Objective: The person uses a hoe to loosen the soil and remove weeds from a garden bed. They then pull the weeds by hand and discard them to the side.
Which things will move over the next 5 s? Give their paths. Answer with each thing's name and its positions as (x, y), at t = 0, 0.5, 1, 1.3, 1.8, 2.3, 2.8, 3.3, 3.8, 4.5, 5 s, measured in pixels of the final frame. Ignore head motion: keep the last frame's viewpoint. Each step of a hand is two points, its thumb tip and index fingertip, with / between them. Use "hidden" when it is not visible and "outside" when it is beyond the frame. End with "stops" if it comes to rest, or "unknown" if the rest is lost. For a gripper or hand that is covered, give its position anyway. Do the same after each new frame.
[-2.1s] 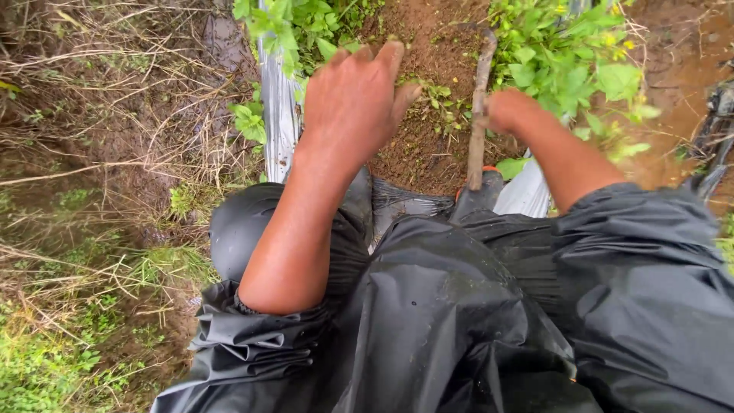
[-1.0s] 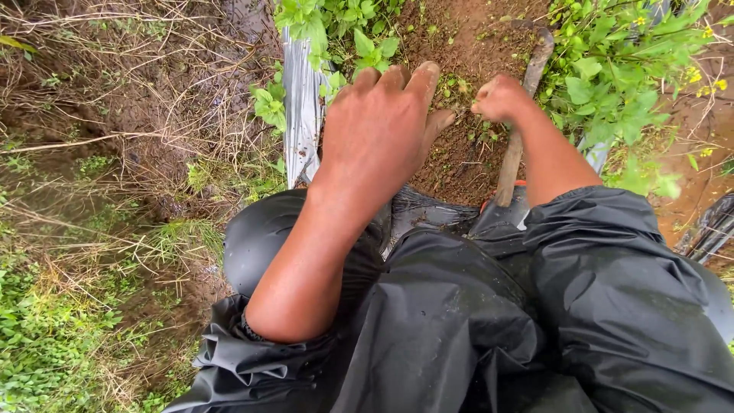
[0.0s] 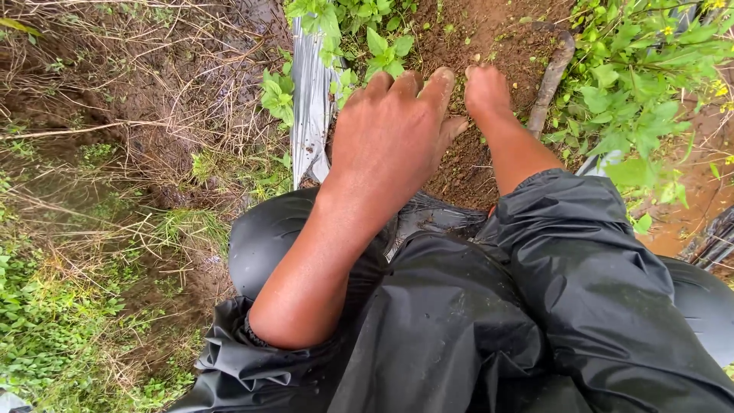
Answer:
small bunch of green weeds: hidden hidden hidden hidden hidden hidden (452, 50) (444, 70) (436, 89) hidden hidden
left hand: (461, 125)/(438, 84) (461, 122)/(438, 77) (460, 121)/(437, 77) (453, 120)/(428, 78) (442, 111)/(415, 70) (434, 115)/(411, 64) (433, 111)/(405, 67) (424, 110)/(399, 68) (434, 119)/(405, 73) (433, 123)/(407, 70) (432, 126)/(407, 72)
right hand: (479, 85)/(472, 95) (475, 92)/(469, 72) (481, 86)/(467, 81) (462, 80)/(466, 75) (439, 70)/(436, 61) (440, 87)/(429, 77) (459, 67)/(442, 60) (425, 76)/(419, 65) (446, 100)/(445, 102) (433, 95)/(435, 99) (411, 93)/(419, 95)

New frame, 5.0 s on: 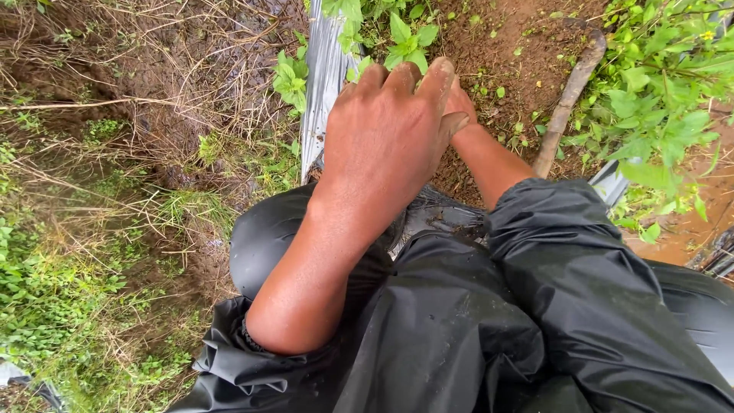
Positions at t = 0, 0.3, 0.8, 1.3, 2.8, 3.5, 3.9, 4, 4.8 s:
small bunch of green weeds: hidden hidden hidden (478, 75) hidden (551, 66) (514, 107) (505, 111) hidden
left hand: (459, 126)/(439, 67) (458, 122)/(439, 68) (467, 127)/(446, 81) (470, 123)/(450, 78) (479, 128)/(453, 93) (500, 129)/(472, 98) (514, 143)/(496, 105) (516, 146)/(498, 111) (536, 144)/(520, 104)
right hand: (430, 88)/(437, 91) (452, 91)/(453, 94) (448, 108)/(457, 100) (479, 89)/(484, 78) (455, 105)/(471, 90) (526, 91)/(547, 83) (529, 132)/(526, 130) (498, 146)/(513, 122) (572, 142)/(600, 128)

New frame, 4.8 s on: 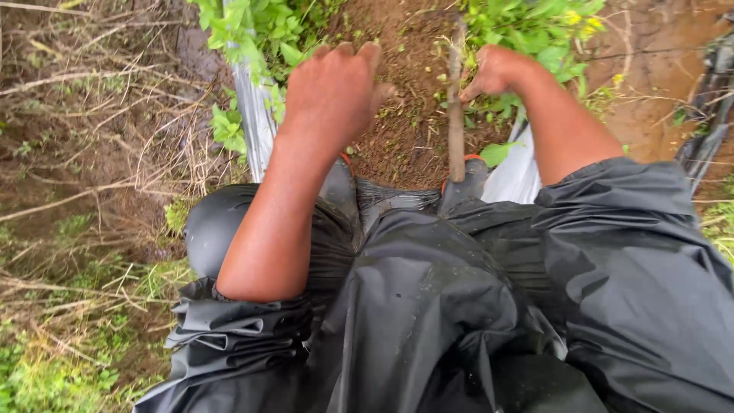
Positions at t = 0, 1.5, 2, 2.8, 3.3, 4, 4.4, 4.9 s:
left hand: (393, 91)/(366, 63) (380, 114)/(380, 102) (377, 102)/(376, 91) (369, 79)/(363, 84) (385, 97)/(375, 76) (345, 62)/(345, 57) (380, 79)/(378, 71) (372, 76)/(383, 71)
right hand: (462, 100)/(481, 83) (690, 146)/(687, 157) (628, 117)/(665, 98) (532, 112)/(547, 84) (535, 120)/(548, 90) stops

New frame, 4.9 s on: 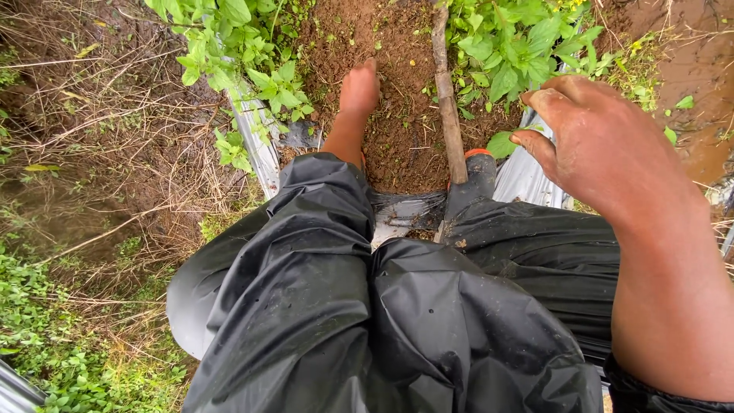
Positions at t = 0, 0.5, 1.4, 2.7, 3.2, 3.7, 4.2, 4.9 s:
left hand: (362, 80)/(374, 72) (326, 69)/(332, 60) (338, 86)/(349, 75) (349, 82)/(341, 66) (340, 75)/(351, 76) (341, 85)/(349, 81) (311, 81)/(326, 74) (326, 84)/(331, 76)
right hand: (518, 139)/(530, 100) (516, 140)/(527, 101) (505, 135)/(515, 98) (503, 135)/(512, 95) stops

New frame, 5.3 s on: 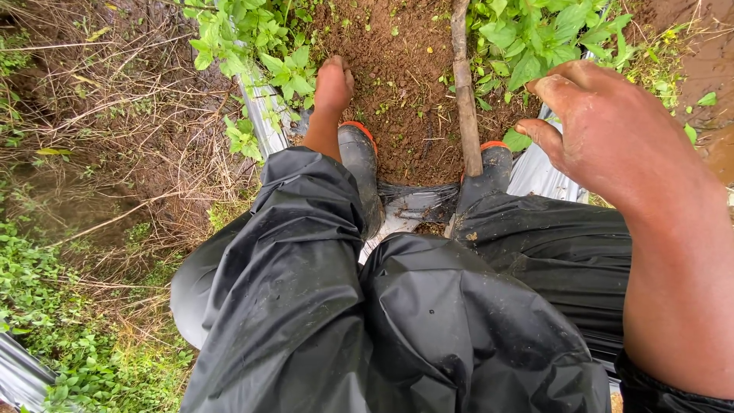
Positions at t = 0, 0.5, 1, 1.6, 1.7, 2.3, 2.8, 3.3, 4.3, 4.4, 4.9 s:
left hand: (341, 73)/(348, 73) (387, 97)/(383, 104) (360, 94)/(366, 91) (358, 95)/(352, 102) (372, 108)/(351, 104) (344, 92)/(347, 89) (383, 97)/(391, 89) (379, 113)/(395, 93) (371, 77)/(386, 76) (384, 65)/(391, 63) (420, 94)/(423, 61)
right hand: (524, 128)/(537, 86) (522, 128)/(533, 88) (522, 132)/(535, 92) (519, 132)/(531, 92) (518, 131)/(529, 93) (521, 130)/(532, 92) (523, 130)/(536, 94) (523, 134)/(537, 91) (526, 130)/(540, 98) stops

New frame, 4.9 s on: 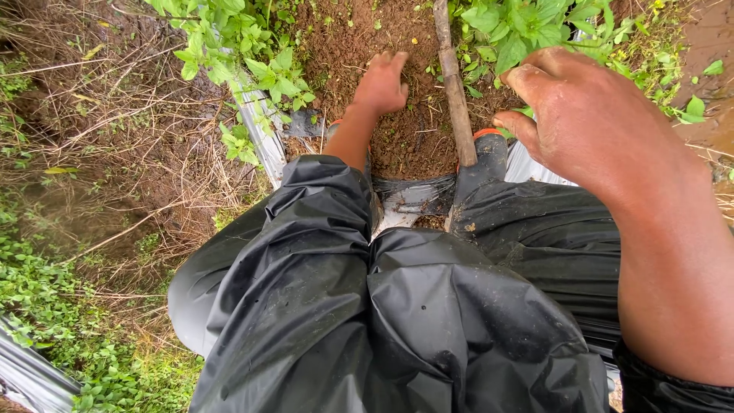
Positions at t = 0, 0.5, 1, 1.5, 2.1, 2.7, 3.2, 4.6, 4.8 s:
left hand: (404, 88)/(405, 53) (388, 69)/(391, 69) (398, 91)/(406, 78) (402, 104)/(404, 87) (399, 88)/(401, 66) (408, 57)/(411, 72) (420, 72)/(431, 48) (381, 58)/(382, 51) (348, 46)/(351, 34)

